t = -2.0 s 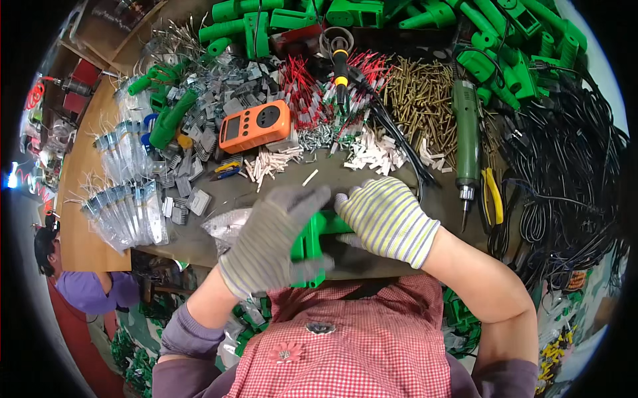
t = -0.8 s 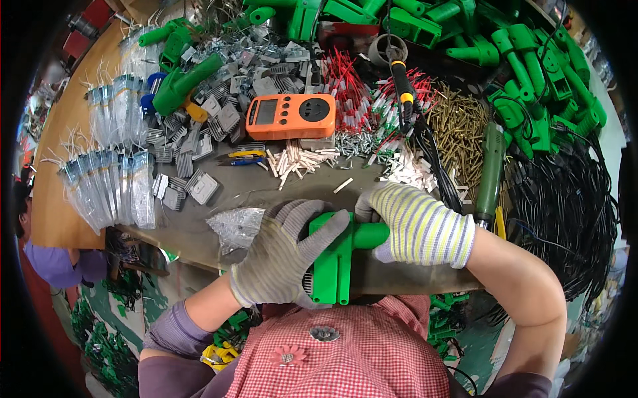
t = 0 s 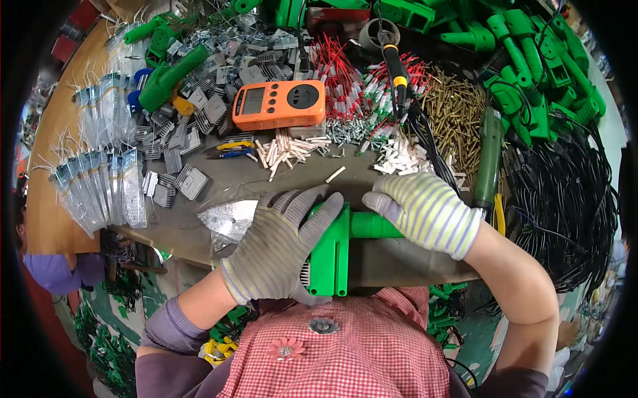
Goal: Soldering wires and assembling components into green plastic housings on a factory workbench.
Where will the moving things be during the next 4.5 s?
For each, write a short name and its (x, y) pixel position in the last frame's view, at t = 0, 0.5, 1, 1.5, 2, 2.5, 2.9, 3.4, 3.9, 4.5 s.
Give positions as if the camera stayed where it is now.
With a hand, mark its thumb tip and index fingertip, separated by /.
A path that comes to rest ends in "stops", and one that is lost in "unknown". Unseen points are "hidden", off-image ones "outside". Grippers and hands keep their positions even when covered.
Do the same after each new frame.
left hand: (323, 291)/(338, 196) (322, 296)/(336, 199) (404, 232)/(399, 163) (318, 164)/(312, 150) (327, 214)/(337, 201) (360, 220)/(350, 191) (321, 299)/(320, 290) (298, 210)/(297, 200) (295, 153)/(292, 148) (395, 211)/(394, 203)
right hand: (371, 200)/(382, 197) (360, 198)/(385, 207) (371, 217)/(383, 204) (349, 131)/(347, 123) (363, 162)/(363, 151) (372, 208)/(374, 199) (361, 299)/(360, 289) (357, 304)/(350, 284) (385, 335)/(374, 326) (409, 244)/(409, 238)

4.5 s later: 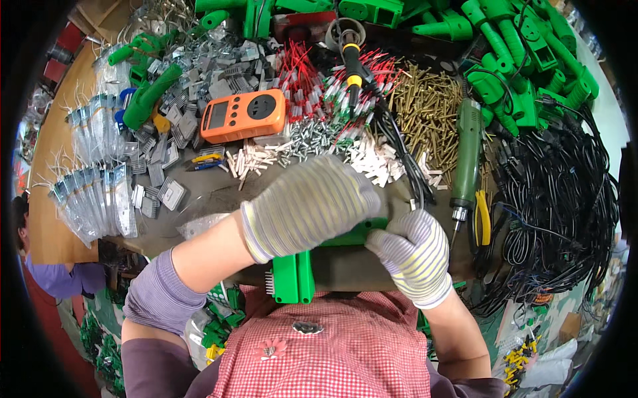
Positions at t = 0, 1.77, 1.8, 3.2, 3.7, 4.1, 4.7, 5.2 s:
assembled green pipe welder with wrapped plate and cord: (293, 253) (293, 253) (293, 253) (291, 237) (298, 240) (300, 238) (301, 237) (328, 208)
olive green electric screwdriver: (467, 159) (467, 159) (467, 159) (502, 202) (477, 203) (474, 209) (478, 242) (389, 391)
left hand: (358, 214)/(356, 206) (329, 202)/(328, 191) (318, 203)/(321, 198) (363, 248)/(339, 224) (363, 247)/(348, 223) (365, 247)/(348, 222) (358, 246)/(349, 227) (386, 213)/(370, 199)
right hand: (378, 247)/(376, 241) (349, 238)/(350, 229) (340, 252)/(339, 242) (567, 242)/(478, 101) (420, 235)/(416, 150) (399, 255)/(394, 150) (436, 274)/(410, 180) outside/(374, 317)

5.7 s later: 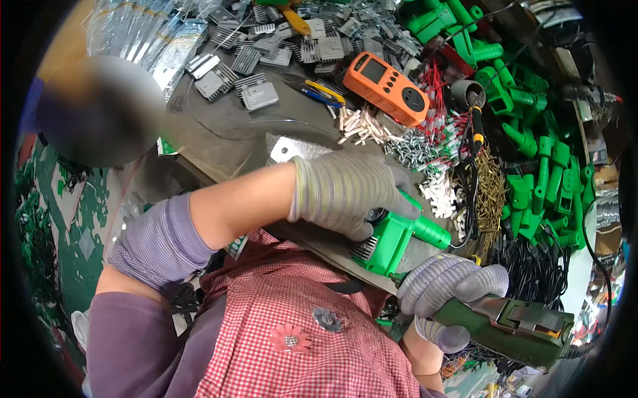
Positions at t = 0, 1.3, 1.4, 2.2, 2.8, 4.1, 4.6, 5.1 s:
assembled green pipe welder with wrapped plate and cord: (393, 221) (383, 272) (386, 269) (379, 268) (354, 258) (355, 261) (345, 254) (351, 258)
olive green electric screwdriver: (493, 320) (485, 213) (487, 209) (500, 204) (473, 256) (476, 242) (469, 277) (465, 274)
left hand: (371, 221)/(418, 214) (362, 267)/(393, 261) (364, 265)/(394, 256) (369, 260)/(388, 254) (319, 264)/(336, 209) (327, 269)/(355, 214) (317, 263)/(362, 208) (320, 266)/(359, 210)
right hand: (449, 354)/(468, 284) (505, 284)/(525, 189) (475, 301)/(491, 198) (477, 259)/(495, 183) (515, 272)/(502, 251) (504, 257)/(502, 247) (494, 290)/(493, 276) (492, 285)/(490, 271)

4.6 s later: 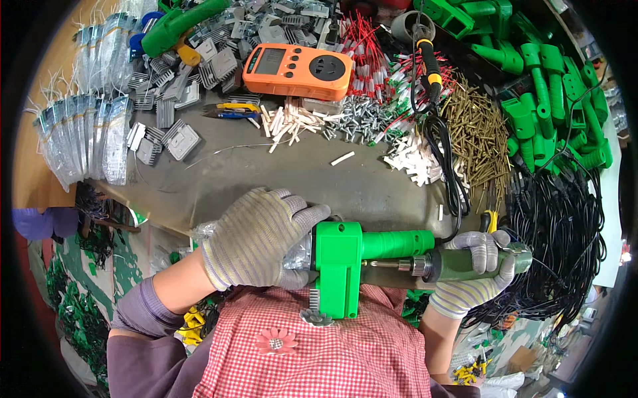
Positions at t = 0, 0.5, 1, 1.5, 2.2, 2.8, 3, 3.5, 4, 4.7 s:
assembled green pipe welder with wrapped plate and cord: (338, 254) (349, 255) (350, 257) (359, 255) (360, 252) (284, 238) (283, 222) (96, 299) (151, 261) hidden
olive green electric screwdriver: (464, 264) (457, 263) (459, 262) (450, 264) (443, 264) (506, 190) (497, 185) (494, 189) stops
left hand: (300, 276)/(326, 208) (304, 278)/(325, 210) (306, 282)/(327, 209) (308, 280)/(331, 205) (309, 278)/(329, 204) (280, 279)/(316, 194) (351, 244)/(384, 205) unknown
right hand: (514, 257)/(509, 241) (510, 252)/(505, 236) (514, 251)/(508, 236) (510, 260)/(501, 252) (510, 258)/(501, 254) (493, 186)/(529, 162) (492, 168)/(519, 156) (477, 82)/(472, 70) (500, 84)/(504, 72) (421, 236)/(440, 189)

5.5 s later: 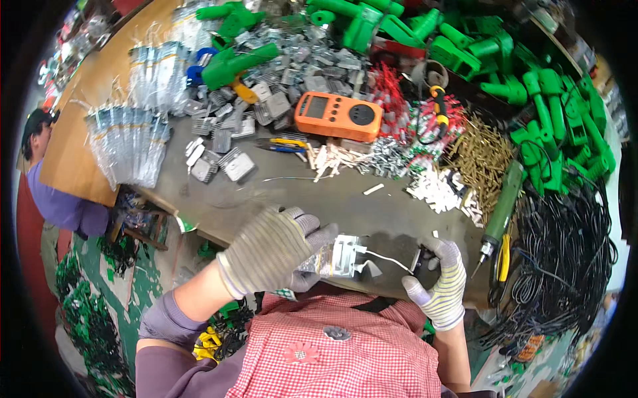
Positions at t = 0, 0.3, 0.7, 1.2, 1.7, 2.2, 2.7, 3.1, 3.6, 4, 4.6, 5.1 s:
bubble-wrapped heating plate with white wires: (314, 255) (305, 250) (305, 246) (304, 247) (309, 249) (314, 251) (311, 245) (305, 247) (305, 244) (332, 248) stops
black plastic spacer collar: (420, 261) (422, 264) (391, 275) (385, 265) (406, 268) (368, 260) (371, 259) (357, 266) (360, 263) (362, 261) stops
green plastic housing half with ribbed handle: (455, 58) (455, 58) (455, 58) (455, 58) (455, 58) (455, 58) (455, 58) (455, 58) (488, 93) (368, 173) (307, 201) (342, 188)
green plastic housing cover half: hidden hidden hidden hidden hidden hidden hidden hidden (490, 108) (397, 208) (491, 129) (491, 129)
left hand: (307, 270)/(326, 220) (373, 288)/(399, 244) (359, 281)/(379, 236) (358, 281)/(369, 245) (332, 280)/(346, 231) (338, 286)/(355, 234) (358, 285)/(377, 231) (357, 290)/(379, 237) (359, 286)/(381, 237) (404, 263)/(414, 191) (334, 260)/(323, 177) (331, 228)/(332, 189)
right hand: (404, 280)/(427, 244) (401, 286)/(431, 241) (370, 306)/(411, 232) (370, 290)/(409, 219) (392, 291)/(429, 227) (364, 290)/(375, 246) (383, 276)/(374, 268) (468, 71)/(481, 50) (507, 106)/(514, 85) (415, 253)/(439, 182) (467, 188)/(469, 175) (474, 175)/(479, 172)

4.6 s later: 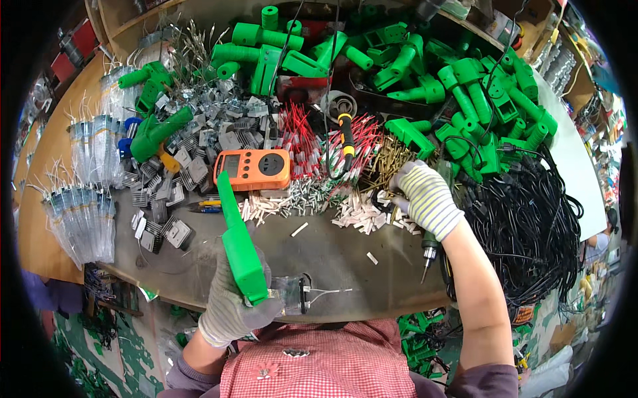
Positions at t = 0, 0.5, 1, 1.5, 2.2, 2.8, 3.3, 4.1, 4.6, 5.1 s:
black plastic spacer collar: (304, 294) (304, 294) (304, 294) (304, 294) (304, 294) (304, 294) (305, 296) (306, 299) (302, 300) (290, 299)
green plastic housing half with ribbed handle: (242, 254) (270, 235) (303, 234) (315, 244) (292, 245) (311, 247) (312, 242) (336, 286) (324, 280) (316, 284)
long brass screw: hidden hidden (358, 186) (351, 221) (312, 240) (329, 243) hidden hidden hidden hidden
long brass screw: hidden hidden hidden (357, 254) (365, 271) (374, 240) (319, 248) hidden hidden hidden
left hand: (278, 302)/(249, 231) (264, 277)/(261, 239) (287, 270)/(280, 244) (296, 280)/(292, 255) (280, 278)/(271, 256) (297, 280)/(286, 251) (304, 280)/(291, 243) (306, 324)/(315, 253) (308, 323)/(306, 256) (308, 321)/(315, 239)
right hand: (398, 200)/(397, 187) (402, 186)/(406, 181) (371, 187)/(372, 184) (352, 223)/(352, 216) (374, 258)/(376, 242) (364, 250)/(389, 214) (321, 255)/(327, 246) (366, 305)/(355, 292) (357, 296)/(344, 280) (427, 216)/(452, 189)

